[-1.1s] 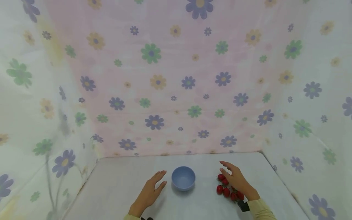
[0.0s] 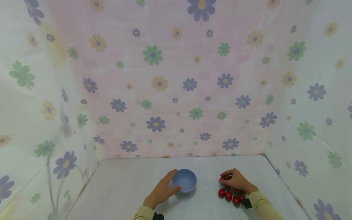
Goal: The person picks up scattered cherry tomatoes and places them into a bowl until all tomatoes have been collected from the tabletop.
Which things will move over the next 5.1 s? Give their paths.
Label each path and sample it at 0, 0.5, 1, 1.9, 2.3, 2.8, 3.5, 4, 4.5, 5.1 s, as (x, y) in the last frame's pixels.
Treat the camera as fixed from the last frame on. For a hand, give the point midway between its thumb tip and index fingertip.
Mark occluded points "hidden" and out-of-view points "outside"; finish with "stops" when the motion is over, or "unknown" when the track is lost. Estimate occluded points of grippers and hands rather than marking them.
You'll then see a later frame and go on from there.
red cherry tomato: (223, 180) (223, 179) (222, 179) (216, 173) (213, 171) (208, 169) (201, 169) (196, 172) (192, 176) (189, 178)
right hand: (216, 179) (217, 179) (217, 179) (211, 173) (209, 171) (204, 170) (198, 170) (192, 172) (188, 176) (185, 177)

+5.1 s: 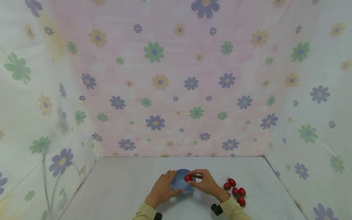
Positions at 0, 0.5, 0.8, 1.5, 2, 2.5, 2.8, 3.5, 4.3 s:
red cherry tomato: (188, 178) (180, 184) stops
right hand: (184, 178) (186, 178) (190, 177) (200, 186) (213, 184) (219, 186) (216, 190) (214, 194) (212, 190)

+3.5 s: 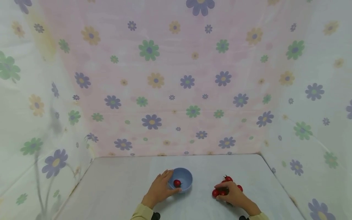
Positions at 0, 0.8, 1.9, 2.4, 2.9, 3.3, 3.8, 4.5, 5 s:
red cherry tomato: (216, 193) (213, 189) (204, 181) (196, 175) (192, 174) (189, 176) (186, 177) stops
right hand: (211, 192) (209, 189) (200, 180) (193, 175) (188, 174) (185, 175) (183, 177) stops

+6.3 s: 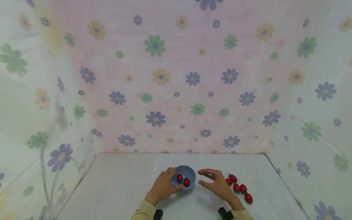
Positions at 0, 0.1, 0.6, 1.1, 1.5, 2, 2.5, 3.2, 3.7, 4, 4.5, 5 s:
red cherry tomato: (224, 195) (224, 195) (224, 195) (224, 195) (224, 195) (224, 189) (222, 188) (219, 188) (216, 189) (214, 190) (210, 191) (203, 192)
right hand: (195, 177) (197, 178) (206, 188) (215, 195) (217, 193) (218, 190) (218, 189) (214, 190) (211, 190) (208, 191) (204, 192) (198, 192)

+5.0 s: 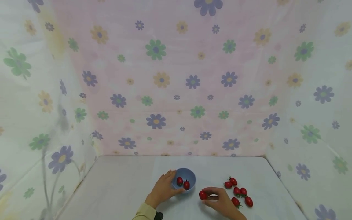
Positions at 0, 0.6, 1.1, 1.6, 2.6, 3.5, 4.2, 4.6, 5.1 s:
red cherry tomato: (203, 195) (197, 186) (194, 177) (189, 175) (186, 178) stops
right hand: (198, 195) (192, 186) (189, 178) (185, 175) (182, 179) (184, 180) (196, 190) (207, 192) (216, 186)

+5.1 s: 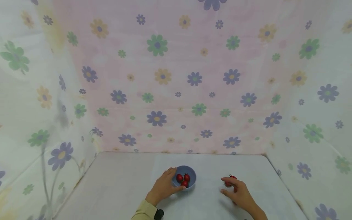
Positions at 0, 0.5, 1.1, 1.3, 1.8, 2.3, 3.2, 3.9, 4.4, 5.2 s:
red cherry tomato: (228, 183) (228, 183) (228, 182) (227, 182) (226, 182) (221, 180) (206, 175) (198, 171) (193, 170) (187, 179)
right hand: (217, 185) (220, 180) (221, 182) (222, 183) (221, 184) (217, 181) (201, 176) (194, 171) (189, 171) (182, 170)

